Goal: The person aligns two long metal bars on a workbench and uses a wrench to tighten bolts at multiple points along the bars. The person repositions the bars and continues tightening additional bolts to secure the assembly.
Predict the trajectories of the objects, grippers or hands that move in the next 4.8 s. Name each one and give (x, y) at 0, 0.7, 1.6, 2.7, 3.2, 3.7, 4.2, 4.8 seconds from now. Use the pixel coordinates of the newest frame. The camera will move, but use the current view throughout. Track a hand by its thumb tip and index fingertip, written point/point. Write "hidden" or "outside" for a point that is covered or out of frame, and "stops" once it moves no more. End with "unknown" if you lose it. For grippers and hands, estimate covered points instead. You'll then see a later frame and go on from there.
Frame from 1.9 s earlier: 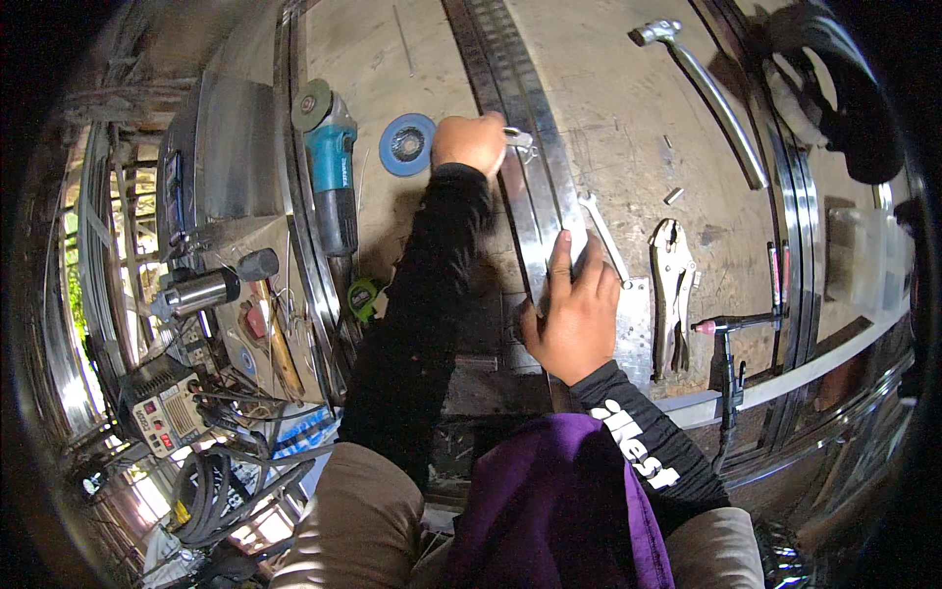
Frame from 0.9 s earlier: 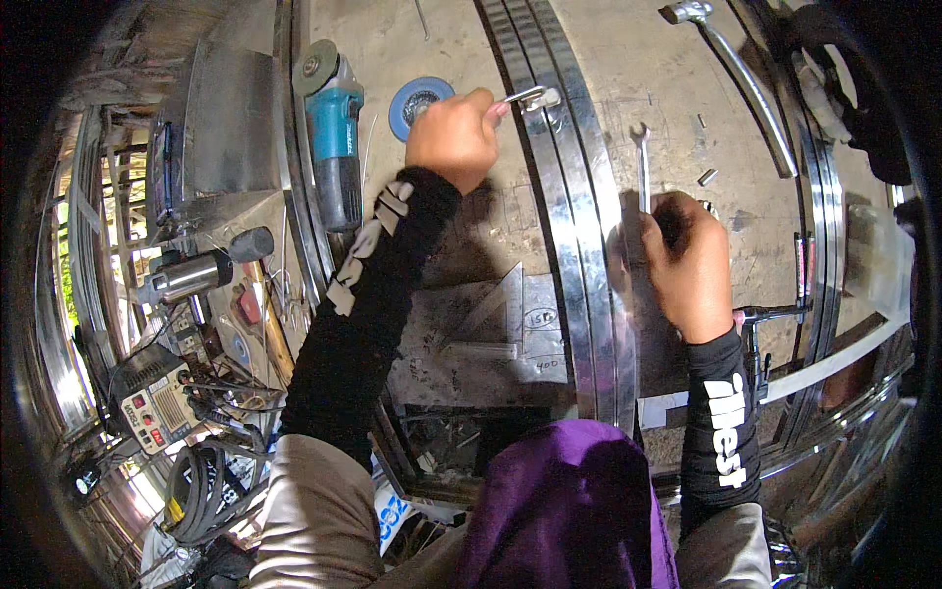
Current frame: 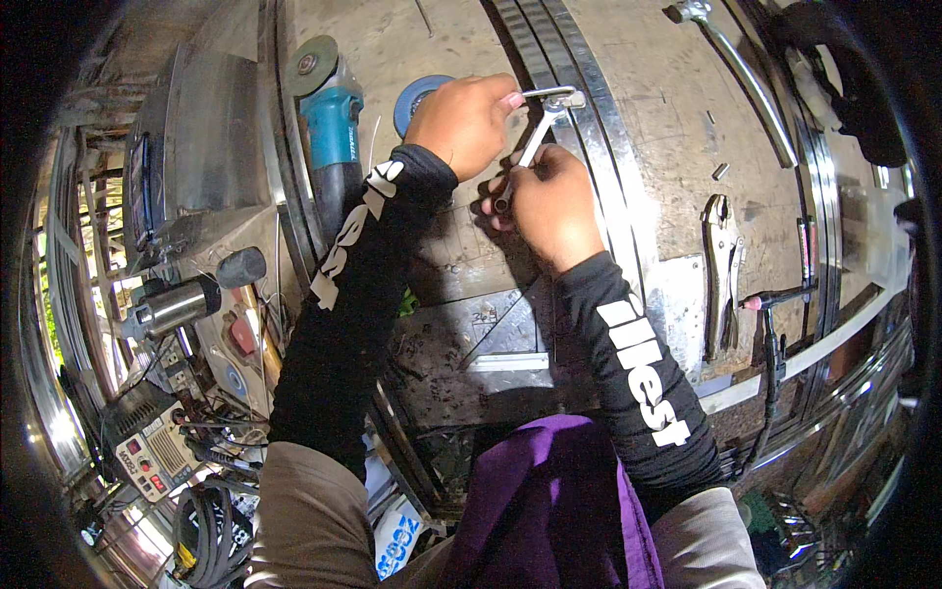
silver combination wrench: (528, 153) (589, 145) (664, 217) (680, 209) stops
L-shaped steel latch handle: (542, 93) (544, 93) (537, 93) (538, 95) (522, 101) (497, 108) (515, 103) (537, 96)
left hand: (516, 98)/(502, 104) (514, 99)/(506, 101) (506, 71)/(502, 75) (556, 68)/(494, 88) (512, 60)/(502, 82) (465, 100)/(473, 110) (477, 103)/(480, 122) (500, 92)/(501, 118)
right hand: (514, 169)/(508, 169) (596, 175)/(577, 171) (679, 244)/(680, 222) (575, 308)/(634, 230) (572, 317)/(632, 231) (572, 318)/(626, 232) (587, 292)/(639, 226) (608, 276)/(644, 222)

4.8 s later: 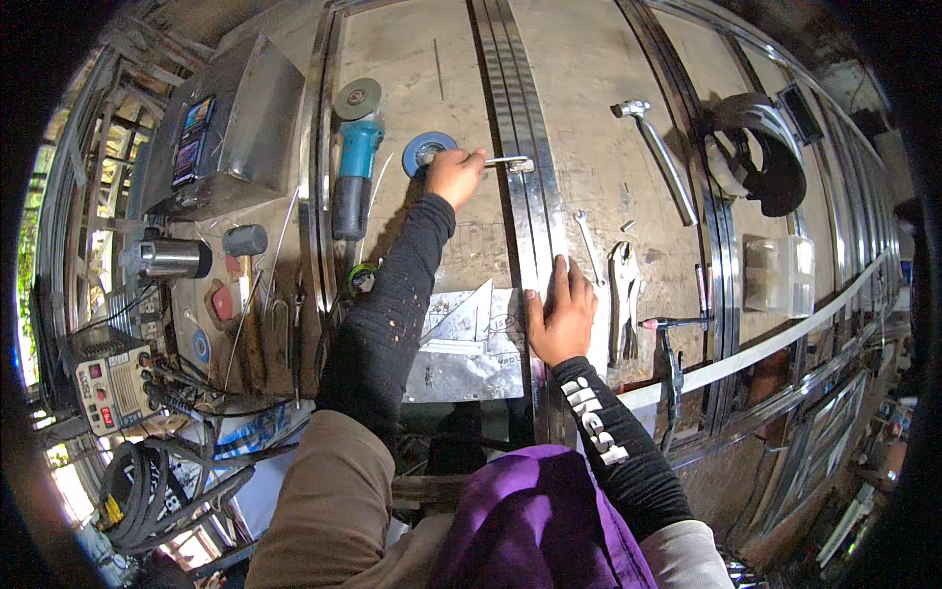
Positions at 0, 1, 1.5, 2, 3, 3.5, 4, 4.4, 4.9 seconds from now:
silver combination wrench: (590, 247) (589, 231) (558, 198) (568, 197) (541, 189) (529, 191) (502, 210) (482, 199) (549, 195)
left hand: (476, 153)/(472, 173) (484, 157)/(471, 166) (490, 155)/(477, 165) (535, 210)/(503, 207) (507, 175)/(506, 210) (491, 142)/(503, 202) (480, 146)/(502, 199) (477, 149)/(497, 196) (466, 150)/(498, 203)
right hand: (533, 294)/(564, 257) (605, 255)/(609, 247) (565, 207)/(570, 212) (572, 213)/(568, 215) (549, 196)/(547, 204) (534, 197)/(533, 204) (504, 195)/(500, 209) (490, 183)/(482, 193) (541, 207)/(545, 207)

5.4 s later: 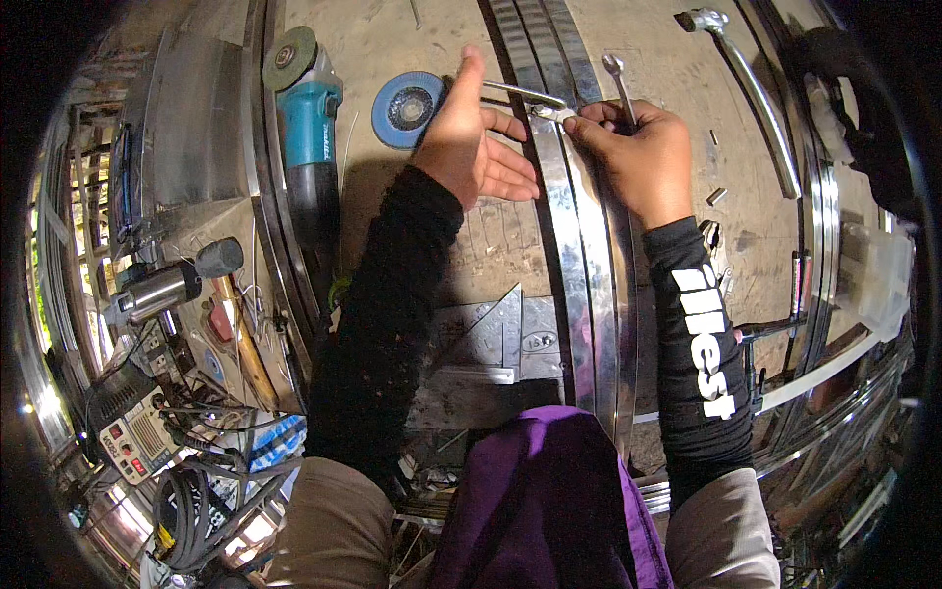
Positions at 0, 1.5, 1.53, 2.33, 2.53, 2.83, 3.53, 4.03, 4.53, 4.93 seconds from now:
silver combination wrench: (626, 100) (568, 155) (565, 155) (540, 186) (621, 178) (656, 227) (669, 219) stops
L-shaped steel latch handle: (524, 93) (526, 107) (526, 107) (517, 101) (518, 98) (510, 102) (496, 99) (503, 100) (516, 101) (530, 104)
left hand: (468, 49)/(519, 140) (509, 91)/(526, 142) (508, 90)/(526, 141) (495, 84)/(514, 140) (496, 82)/(518, 141) (464, 101)/(491, 138) (434, 89)/(464, 88) (460, 46)/(483, 63) (496, 37)/(510, 55) (518, 36)/(526, 62)
right hand: (574, 124)/(591, 124) (571, 157)/(576, 162) (568, 159)/(573, 165) (546, 161)/(546, 168) (614, 196)/(626, 192) (636, 248)/(674, 208) (560, 281)/(597, 210) (561, 279)/(596, 213) (550, 287)/(596, 213) (559, 287)/(603, 214)

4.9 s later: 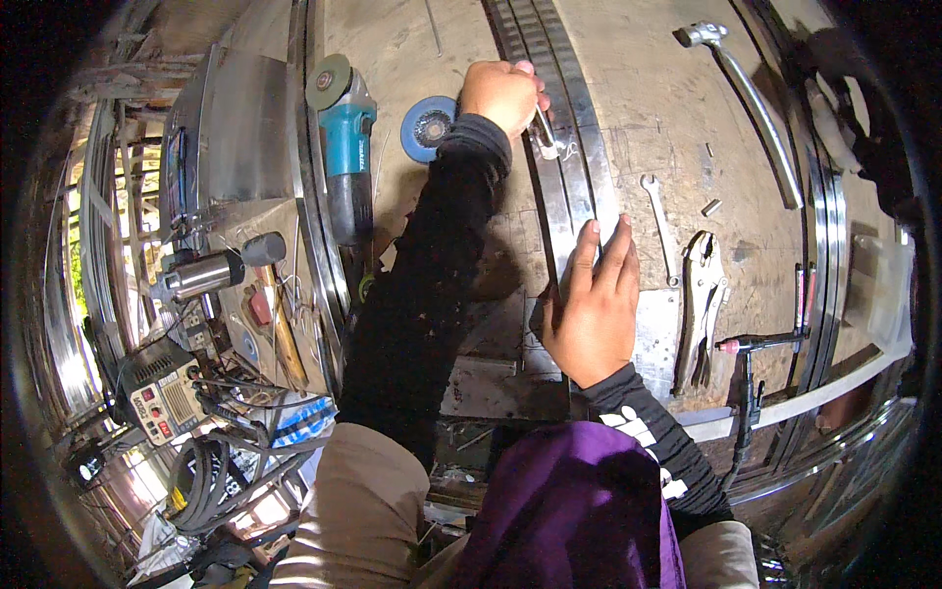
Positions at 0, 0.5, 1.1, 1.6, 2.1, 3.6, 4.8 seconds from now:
L-shaped steel latch handle: (543, 124) (569, 119) (550, 103) (541, 110) (529, 100) (533, 229) (533, 229)
left hand: (530, 61)/(539, 85) (561, 69)/(564, 87) (583, 194)/(552, 180) (550, 138)/(495, 115) (529, 122)/(514, 94) (448, 470)/(446, 460) (473, 464)/(459, 453)
right hand: (563, 290)/(601, 224) (574, 290)/(608, 222) (567, 291)/(604, 223) (559, 284)/(595, 218) (550, 272)/(585, 213) (563, 246)/(599, 181) (592, 486)/(604, 461)

